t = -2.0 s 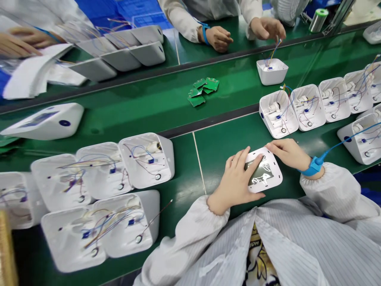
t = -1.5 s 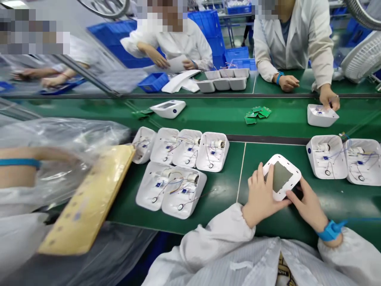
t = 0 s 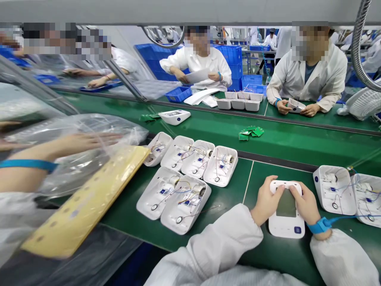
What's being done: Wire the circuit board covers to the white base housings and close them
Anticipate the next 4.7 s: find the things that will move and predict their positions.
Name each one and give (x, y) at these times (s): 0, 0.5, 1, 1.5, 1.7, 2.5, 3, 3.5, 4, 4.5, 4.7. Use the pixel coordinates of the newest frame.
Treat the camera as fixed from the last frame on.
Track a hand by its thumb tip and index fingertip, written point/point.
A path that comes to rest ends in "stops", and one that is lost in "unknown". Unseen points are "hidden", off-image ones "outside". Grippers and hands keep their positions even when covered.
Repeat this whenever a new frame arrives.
white monitor with display cover: (286, 209) (285, 208) (286, 208) (286, 208) (286, 208) (296, 222) (290, 222) (293, 225) (295, 220) (316, 215) (306, 215)
left hand: (282, 186)/(277, 179) (281, 186)/(281, 179) (281, 186)/(281, 181) (281, 186)/(281, 181) (282, 187)/(281, 181) (306, 257)/(296, 193) (307, 254)/(302, 197) (305, 253)/(299, 195) (305, 253)/(299, 195) (305, 241)/(298, 199) (299, 243)/(299, 193)
right hand: (290, 186)/(288, 185) (291, 186)/(288, 184) (292, 186)/(288, 184) (292, 186)/(288, 184) (292, 186)/(288, 182) (305, 219)/(314, 220) (289, 242)/(279, 204) (287, 221)/(280, 192) (290, 199)/(288, 184) (314, 224)/(320, 197) (294, 244)/(304, 202)

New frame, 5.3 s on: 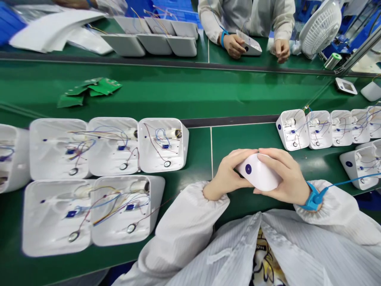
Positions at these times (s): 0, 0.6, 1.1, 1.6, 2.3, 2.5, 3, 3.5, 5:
white monitor with display cover: hidden (260, 162) (247, 161) (241, 152) (209, 69) stops
left hand: (262, 186)/(260, 153) (243, 167)/(242, 137) (251, 162)/(240, 136) (247, 155)/(234, 135) (245, 151)/(241, 135) (240, 149)/(240, 139) (247, 142)/(249, 139) (249, 142)/(251, 143) (250, 144)/(249, 146)
right hand: (254, 192)/(256, 155) (271, 161)/(262, 150) (270, 160)/(257, 155) (271, 153)/(258, 151) unknown

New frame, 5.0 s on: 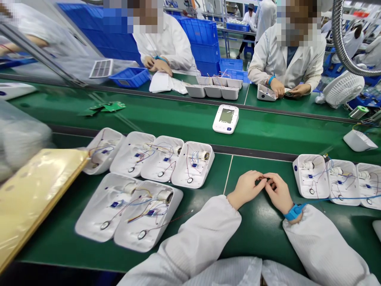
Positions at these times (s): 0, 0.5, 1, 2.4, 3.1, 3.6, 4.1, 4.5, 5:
right hand: (266, 182)/(262, 178) (266, 183)/(263, 178) (266, 181)/(263, 178) (266, 182)/(263, 179) (266, 183)/(264, 178) (267, 181)/(270, 170) (265, 182)/(262, 179) (265, 183)/(262, 177) (266, 182)/(269, 168)

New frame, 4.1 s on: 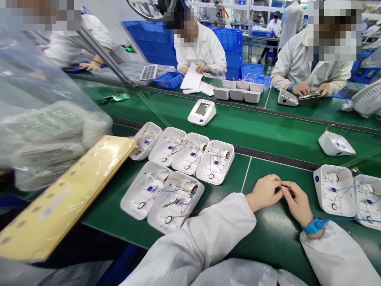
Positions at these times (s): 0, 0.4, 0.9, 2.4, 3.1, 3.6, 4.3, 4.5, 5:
right hand: (282, 188)/(279, 185) (283, 189)/(279, 183) (284, 188)/(287, 174) (282, 189)/(278, 183) stops

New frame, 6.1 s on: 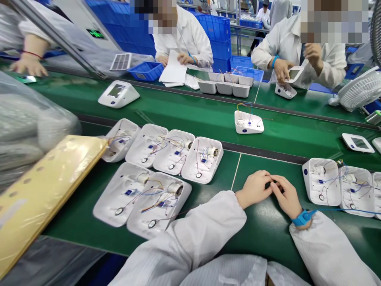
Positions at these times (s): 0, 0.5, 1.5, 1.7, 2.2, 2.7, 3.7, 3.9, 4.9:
white base housing with wires: (249, 122) (249, 122) (283, 161) (314, 210) (286, 211) (281, 210) (275, 214) (278, 206) (281, 207)
display cover with green circuit board: (358, 143) (358, 143) (358, 143) (358, 143) (342, 140) (331, 138) (237, 185) (221, 172) (254, 190)
left hand: (273, 185)/(273, 184) (266, 173)/(268, 174) (255, 163)/(253, 159) (257, 181)/(258, 170) (264, 184)/(268, 184) (265, 185)/(267, 187) (200, 174)/(255, 164) (187, 165)/(237, 148) (256, 213)/(267, 193)
right hand: (272, 184)/(268, 179) (272, 182)/(268, 177) (292, 179)/(291, 170) (312, 187)/(310, 176) unknown

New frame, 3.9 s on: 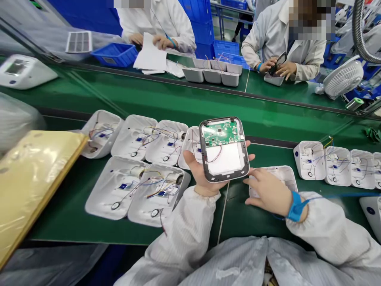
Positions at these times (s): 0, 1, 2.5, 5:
display cover with green circuit board: (224, 149) (252, 169) hidden (255, 169)
left hand: (188, 148)/(233, 133) (255, 189)/(262, 174) unknown
right hand: (245, 198)/(244, 184) (255, 184)/(259, 184) (256, 183)/(258, 186) (277, 178)/(274, 179)

